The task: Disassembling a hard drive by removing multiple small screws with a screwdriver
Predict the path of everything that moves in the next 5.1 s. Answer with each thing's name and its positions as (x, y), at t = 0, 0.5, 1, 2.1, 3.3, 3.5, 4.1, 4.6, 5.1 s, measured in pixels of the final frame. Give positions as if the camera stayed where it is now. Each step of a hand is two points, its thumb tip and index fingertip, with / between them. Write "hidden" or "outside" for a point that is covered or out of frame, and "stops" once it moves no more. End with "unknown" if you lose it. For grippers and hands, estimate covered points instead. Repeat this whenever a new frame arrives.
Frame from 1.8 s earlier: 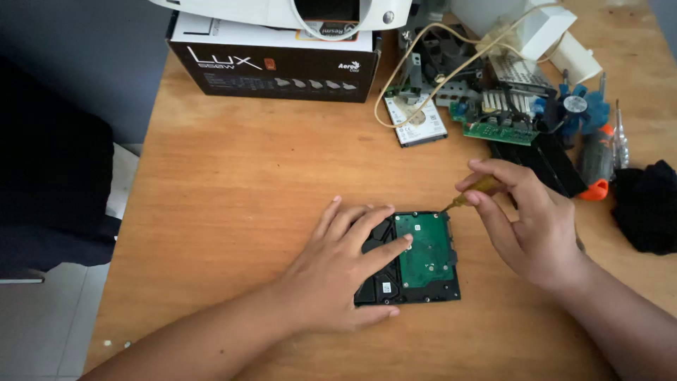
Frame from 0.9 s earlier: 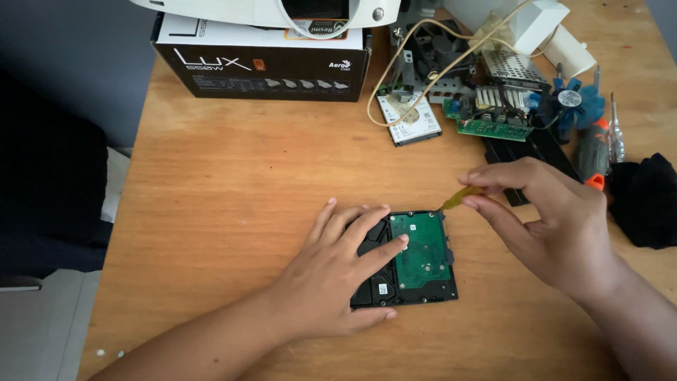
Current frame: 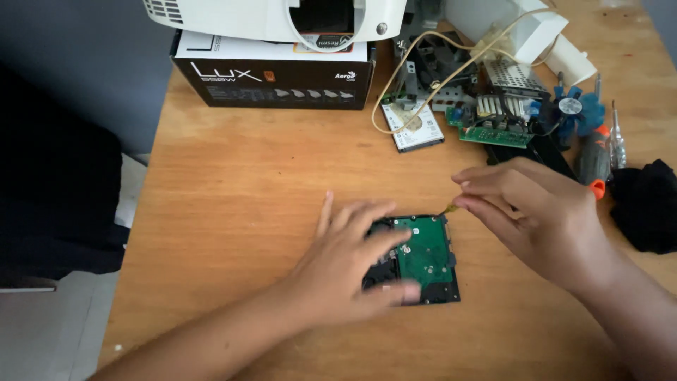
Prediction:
small yellow screwdriver: (456, 204) (459, 195) (456, 194) (473, 207) (523, 219) (531, 221) hidden hidden hidden
black finned heatsink: (534, 155) (534, 155) (534, 155) (534, 155) (534, 155) (534, 155) (527, 167) (532, 166) (565, 155)
blue cooling fan: (571, 108) (571, 108) (571, 108) (571, 108) (571, 108) (571, 108) (571, 108) (571, 108) (587, 102)
green power supply board with metal cage: (500, 109) (500, 109) (500, 109) (500, 109) (500, 109) (500, 109) (500, 109) (500, 109) (514, 89)
left hand: (413, 294)/(413, 234) (456, 210)/(448, 208) (457, 214)/(456, 197) (461, 214)/(460, 209) (406, 234)/(409, 200) (410, 257)/(416, 211) (412, 264)/(415, 220) (419, 264)/(412, 206) (500, 128)/(543, 102)
right hand: (459, 206)/(467, 188) (457, 211)/(442, 184) (466, 208)/(462, 194) (471, 195)/(480, 187) (439, 225)/(435, 217) (441, 221)/(452, 229) (543, 207)/(545, 185) (508, 206)/(565, 164) (550, 202)/(596, 144)

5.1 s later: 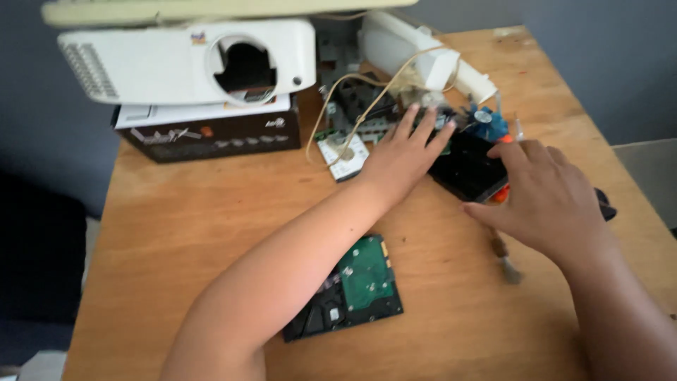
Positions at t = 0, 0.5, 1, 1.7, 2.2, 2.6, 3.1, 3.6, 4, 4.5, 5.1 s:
black hard drive with green circuit board: (341, 290) (341, 290) (341, 290) (341, 290) (341, 290) (338, 276) (331, 275) (326, 277) stops
small yellow screwdriver: hidden hidden hidden hidden (471, 222) (408, 244) (403, 248) (406, 248) (405, 248) (394, 251) (389, 244)
black finned heatsink: (469, 167) (490, 140) (470, 131) (463, 126) stops
blue cooling fan: (486, 120) (499, 106) (502, 107) (496, 114) stops
green power supply board with metal cage: (425, 116) (423, 114) (418, 127) (407, 135) stops
left hand: (422, 150)/(451, 124) (403, 141)/(414, 128) (403, 159)/(412, 143) (390, 164)/(386, 113) (347, 318)/(343, 239) (357, 325)/(346, 256) (353, 320)/(356, 263) (353, 319)/(356, 264) (353, 319)/(356, 264) (353, 319)/(356, 264) (358, 301)/(353, 253)
right hand: (470, 209)/(495, 154) (483, 178)/(517, 132) (448, 172)/(495, 131) (500, 147)/(494, 122) (449, 221)/(435, 209) (411, 250)/(396, 230) (409, 252)/(409, 231) (411, 252)/(409, 230) (412, 251)/(409, 230) (397, 254)/(407, 242) (396, 246)/(401, 233)

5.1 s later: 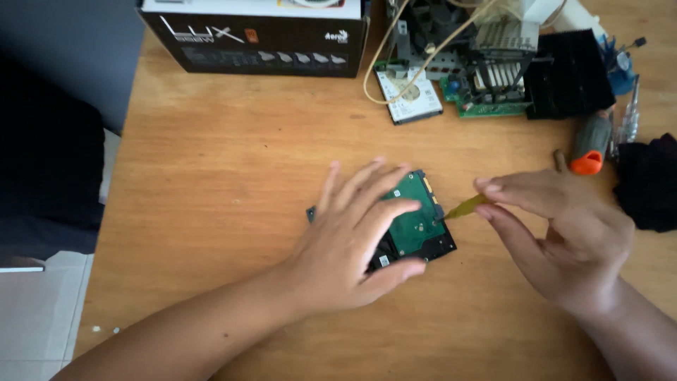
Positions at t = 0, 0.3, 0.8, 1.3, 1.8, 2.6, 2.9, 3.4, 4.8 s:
black hard drive with green circuit board: (385, 230) (385, 230) (385, 230) (385, 230) (385, 230) (385, 230) (383, 235) (386, 237) (403, 230)
small yellow screwdriver: (469, 205) (461, 214) (461, 215) (458, 215) (463, 213) (467, 208) hidden hidden (480, 218)
left hand: (420, 263)/(418, 208) (465, 229)/(473, 156) (463, 238)/(466, 153) (467, 238)/(471, 143) (469, 236)/(475, 159) (467, 233)/(471, 148) (394, 184)/(421, 157) (399, 203)/(426, 174) (415, 302)/(439, 195)
right hand: (475, 209)/(491, 194) (483, 216)/(474, 214) (477, 218)/(475, 196) (466, 218)/(470, 217) (460, 241)/(468, 192) (463, 222)/(478, 192) (449, 232)/(437, 214) (477, 200)/(472, 199) (473, 224)/(485, 202)

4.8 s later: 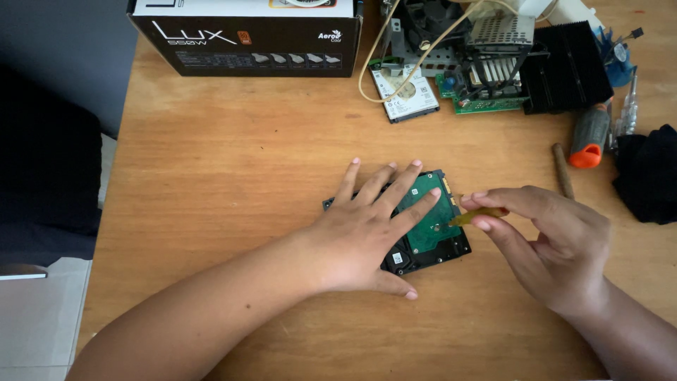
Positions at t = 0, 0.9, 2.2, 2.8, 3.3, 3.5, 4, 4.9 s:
small yellow screwdriver: (478, 215) (475, 215) (467, 211) (464, 219) (465, 218) (474, 217) (537, 215) (468, 238)
left hand: (416, 300)/(437, 192) (415, 299)/(437, 193) (479, 232)/(458, 213) (468, 233)/(464, 217) (468, 239)/(462, 221) (469, 247)/(469, 200) (399, 196)/(426, 178) (388, 297)/(411, 184)
right hand: (471, 221)/(483, 198) (464, 225)/(501, 201) (467, 212)/(486, 200) (468, 228)/(480, 212) (473, 219)/(472, 206) (470, 226)/(482, 201) (444, 228)/(447, 235) (463, 249)/(473, 218)

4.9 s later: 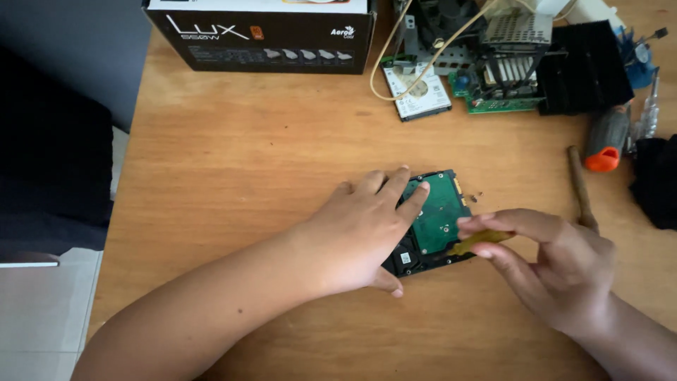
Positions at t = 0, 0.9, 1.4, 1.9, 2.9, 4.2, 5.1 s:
small yellow screwdriver: (479, 240) (462, 246) (452, 255) (440, 252) (440, 243) hidden (457, 192)
left hand: (395, 297)/(422, 183) (395, 301)/(422, 186) (397, 297)/(423, 185) (441, 269)/(451, 254) (453, 272)/(441, 248) (397, 215)/(406, 181) (401, 222)/(410, 191)
right hand: (473, 251)/(485, 220) (459, 250)/(476, 231) (450, 267)/(460, 241) (439, 287)/(455, 264) (447, 261)/(452, 245) (465, 214)/(452, 221) (449, 195)/(447, 176)

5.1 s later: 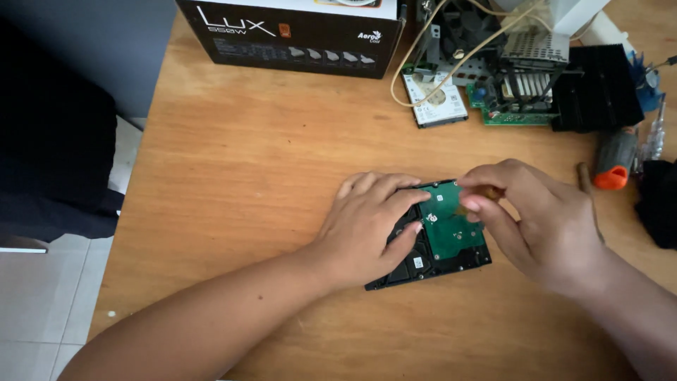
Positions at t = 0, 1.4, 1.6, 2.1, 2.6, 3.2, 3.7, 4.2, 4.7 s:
small yellow screwdriver: (478, 199) (462, 206) (452, 207) (458, 215) (459, 214) (460, 215) (465, 209) hidden hidden
left hand: (418, 225)/(427, 195) (437, 214)/(451, 185) (449, 223)/(454, 209) (464, 239)/(448, 213) (467, 232)/(471, 193) (469, 228)/(469, 199) (472, 228)/(448, 213) (411, 165)/(426, 141) (419, 191)/(420, 177)
right hand: (470, 201)/(468, 182) (460, 224)/(464, 190) (464, 219)/(457, 197) (447, 242)/(469, 200) (472, 224)/(471, 202) (477, 226)/(469, 202) (458, 234)/(463, 200) (489, 203)/(455, 187) (482, 189)/(484, 191)

